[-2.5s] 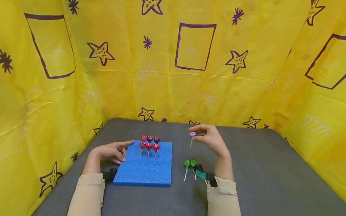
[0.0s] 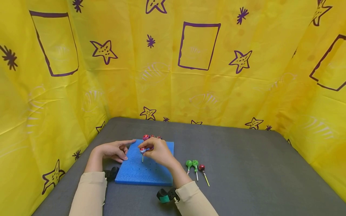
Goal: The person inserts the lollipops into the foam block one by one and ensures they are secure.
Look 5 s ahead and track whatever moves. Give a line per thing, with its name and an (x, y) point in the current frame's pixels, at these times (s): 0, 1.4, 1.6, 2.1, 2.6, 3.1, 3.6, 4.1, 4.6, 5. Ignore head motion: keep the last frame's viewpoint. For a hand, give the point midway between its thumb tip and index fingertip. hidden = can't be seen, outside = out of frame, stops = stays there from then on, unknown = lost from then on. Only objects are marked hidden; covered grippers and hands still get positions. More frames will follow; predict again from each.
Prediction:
red lollipop with yellow stick: (203, 170) (203, 170) (203, 170) (203, 170) (203, 170) (202, 169) (203, 170) (203, 169) (203, 166) (202, 161)
right hand: (138, 152) (140, 151) (144, 147) (176, 146) (194, 157) (198, 166) (199, 169) (199, 171) (200, 167) (198, 161)

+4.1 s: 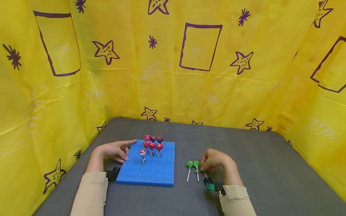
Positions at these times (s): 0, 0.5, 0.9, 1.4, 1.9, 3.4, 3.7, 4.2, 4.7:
red lollipop with yellow stick: (204, 170) (204, 167) (203, 162) (187, 149) (174, 148) (155, 150) (154, 151) (153, 154) (152, 157)
right hand: (200, 171) (201, 168) (200, 161) (184, 149) (170, 147) (151, 150) (150, 151) (148, 154) (148, 157)

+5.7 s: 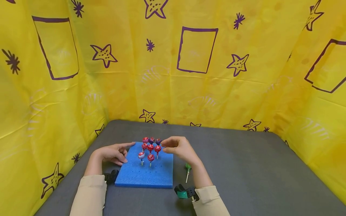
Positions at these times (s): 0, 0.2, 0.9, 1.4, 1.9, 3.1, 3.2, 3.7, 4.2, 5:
green lollipop: (195, 167) (195, 167) (195, 167) (195, 167) (195, 168) (196, 164) (195, 162) (191, 156) (186, 152) (179, 150)
right hand: (160, 148) (165, 148) (184, 152) (190, 160) (192, 165) (193, 163) (192, 161) (188, 154) (182, 151) (176, 149)

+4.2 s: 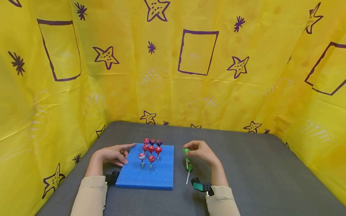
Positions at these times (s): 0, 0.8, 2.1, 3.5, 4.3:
green lollipop: (187, 154) (180, 151) (165, 154) (159, 159) (158, 160)
right hand: (183, 152) (176, 150) (162, 153) (156, 159) (155, 160)

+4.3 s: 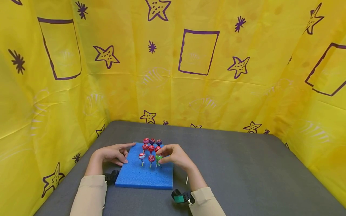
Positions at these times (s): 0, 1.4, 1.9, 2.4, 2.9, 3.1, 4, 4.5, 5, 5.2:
right hand: (155, 160) (161, 156) (170, 154) (179, 156) (184, 158) (186, 160) (186, 167) stops

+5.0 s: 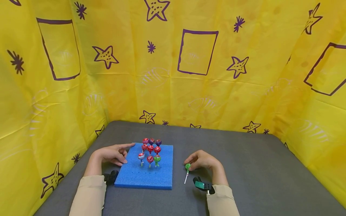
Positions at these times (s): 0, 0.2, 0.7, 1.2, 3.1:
green lollipop: (188, 169) (187, 168) (185, 162) (182, 157) hidden
right hand: (185, 168) (185, 167) (183, 162) (180, 157) unknown

